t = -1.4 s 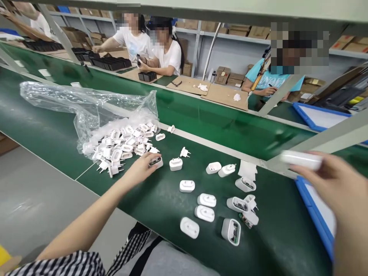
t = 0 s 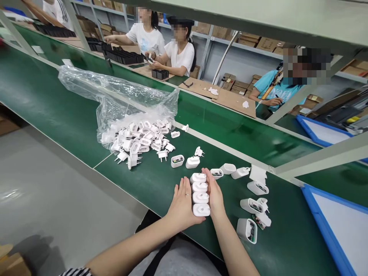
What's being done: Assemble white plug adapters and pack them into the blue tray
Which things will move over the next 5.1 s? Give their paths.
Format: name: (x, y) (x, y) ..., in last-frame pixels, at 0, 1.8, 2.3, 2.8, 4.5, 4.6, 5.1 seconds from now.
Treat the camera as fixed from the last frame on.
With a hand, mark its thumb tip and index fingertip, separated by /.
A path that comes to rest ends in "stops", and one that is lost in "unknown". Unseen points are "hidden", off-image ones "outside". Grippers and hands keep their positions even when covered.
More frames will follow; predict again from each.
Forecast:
row of white plug adapters: (200, 195) (350, 219) (339, 217) (337, 214) (334, 211) stops
white plug adapter: (240, 172) (240, 172) (240, 172) (243, 172) (357, 243) stops
white plug adapter: (193, 162) (325, 190) (316, 189) stops
white adapter housing: (217, 173) (217, 173) (217, 173) (217, 173) (217, 173) (218, 170) (218, 182)
left hand: (202, 217)/(187, 177) outside/(332, 200) (258, 197)/(243, 174) (246, 179)/(241, 168) (215, 185)/(215, 164) (213, 179)/(220, 163) (217, 185)/(216, 179)
right hand: (209, 175)/(204, 168) (352, 191)/(329, 188) (357, 249)/(333, 221) (333, 225)/(323, 211) outside outside (260, 194)/(250, 181)

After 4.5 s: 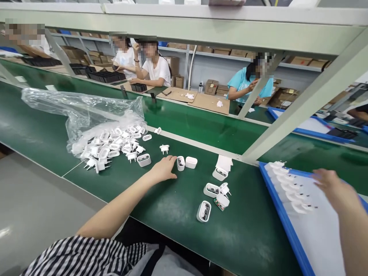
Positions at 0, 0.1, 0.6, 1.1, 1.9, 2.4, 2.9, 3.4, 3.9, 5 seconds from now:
white adapter housing: (181, 163) (181, 163) (180, 174) (182, 178) (178, 178) stops
white adapter housing: (144, 159) (144, 159) (144, 159) (144, 159) (144, 159) (147, 159) (156, 171) (156, 172) (156, 172) (153, 170)
white adapter housing: (204, 211) (204, 211) (204, 211) (204, 211) (179, 193) (174, 188) stops
white adapter housing: (220, 174) (220, 174) (217, 176) (207, 183) (193, 195) (184, 188) stops
white adapter housing: (212, 189) (212, 189) (212, 189) (207, 190) (193, 208) (185, 202) stops
white adapter housing: hidden hidden hidden hidden (137, 117) (137, 117) (154, 122) (148, 151) hidden hidden
white two-pin plug cap: hidden hidden hidden hidden hidden hidden (126, 155) (130, 156) (143, 154) (150, 164)
left hand: (174, 176)/(177, 158) (174, 171)/(182, 156) (176, 175)/(176, 171) (177, 184)/(181, 177) (176, 208)/(184, 175) (147, 168)/(150, 153) (145, 176)/(152, 163) (129, 157)/(133, 153) (142, 160)/(142, 155) (149, 171)/(150, 162)
right hand: (345, 171)/(333, 159) (362, 171)/(352, 157) (217, 179)/(211, 169) (203, 188)/(203, 174) (192, 191)/(189, 183) (180, 170)/(178, 163) (163, 126)/(160, 120) (167, 157)/(167, 154) (140, 158)/(140, 150) (149, 167)/(149, 166)

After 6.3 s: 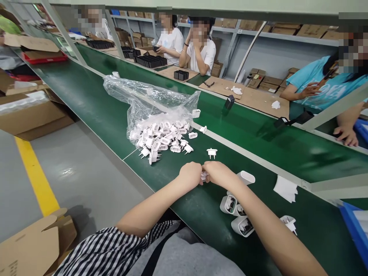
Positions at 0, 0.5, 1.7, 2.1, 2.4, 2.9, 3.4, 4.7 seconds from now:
white two-pin plug cap: hidden (175, 147) (222, 167) (223, 169) (222, 169) (221, 171) (221, 170) hidden
left hand: (200, 183)/(198, 177) (182, 162)/(182, 157) (216, 173)/(217, 166) (218, 174)/(215, 167) (216, 173)/(216, 168) (216, 177)/(213, 172) (213, 174)/(213, 168) (230, 154)/(235, 151)
right hand: (209, 177)/(206, 178) (203, 178)/(201, 174) (221, 171)/(218, 166) (223, 171)/(221, 169) (223, 173)/(221, 170) (222, 176)/(221, 174) (229, 172)/(223, 166) (238, 159)/(232, 150)

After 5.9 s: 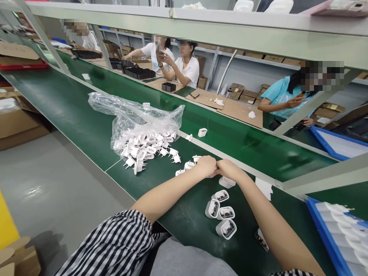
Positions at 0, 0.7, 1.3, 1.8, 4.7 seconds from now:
white adapter housing: (212, 173) (197, 174) stops
white adapter housing: (202, 133) (202, 133) (222, 139) (236, 143) hidden
white two-pin plug cap: (176, 158) (175, 161) (250, 155) (245, 181) hidden
left hand: (211, 174)/(214, 169) (176, 162)/(179, 160) (231, 144)/(232, 138) (243, 145)/(241, 141) (149, 191)/(147, 188)
right hand: (215, 172)/(213, 173) (201, 178)/(198, 166) (249, 155)/(247, 149) (248, 186)/(243, 173) unknown

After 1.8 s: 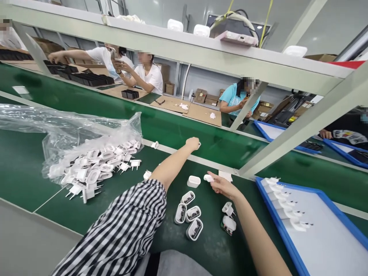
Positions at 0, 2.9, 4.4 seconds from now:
white adapter housing: (198, 144) hidden (165, 188)
white two-pin plug cap: (209, 178) hidden (165, 186)
white two-pin plug cap: hidden (78, 199) (205, 216)
left hand: (202, 145)/(201, 142) (101, 220)/(97, 217) (178, 221)/(181, 207)

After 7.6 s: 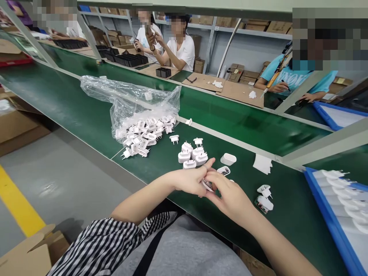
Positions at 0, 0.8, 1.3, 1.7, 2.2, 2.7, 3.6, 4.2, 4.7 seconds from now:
white adapter housing: (208, 186) (202, 186) (203, 186) (203, 184) (203, 166) stops
white two-pin plug cap: (174, 139) (174, 139) (174, 139) (174, 139) (174, 139) (174, 138) (249, 172) (224, 169) (226, 171)
left hand: (207, 194)/(214, 157) (200, 190)/(203, 181) (198, 189)/(200, 182) (201, 186)/(197, 183) (192, 176)/(174, 153) (170, 142)/(174, 133) (229, 157)/(231, 158) (225, 176)/(222, 166) (224, 175)/(222, 169)
right hand: (207, 189)/(201, 183) (205, 187)/(203, 182) (207, 189)/(203, 184) (205, 185)/(204, 186) (206, 168)/(204, 161) (224, 171)/(221, 163) (247, 174)/(242, 163) (227, 172)/(223, 166) (227, 173)/(222, 170)

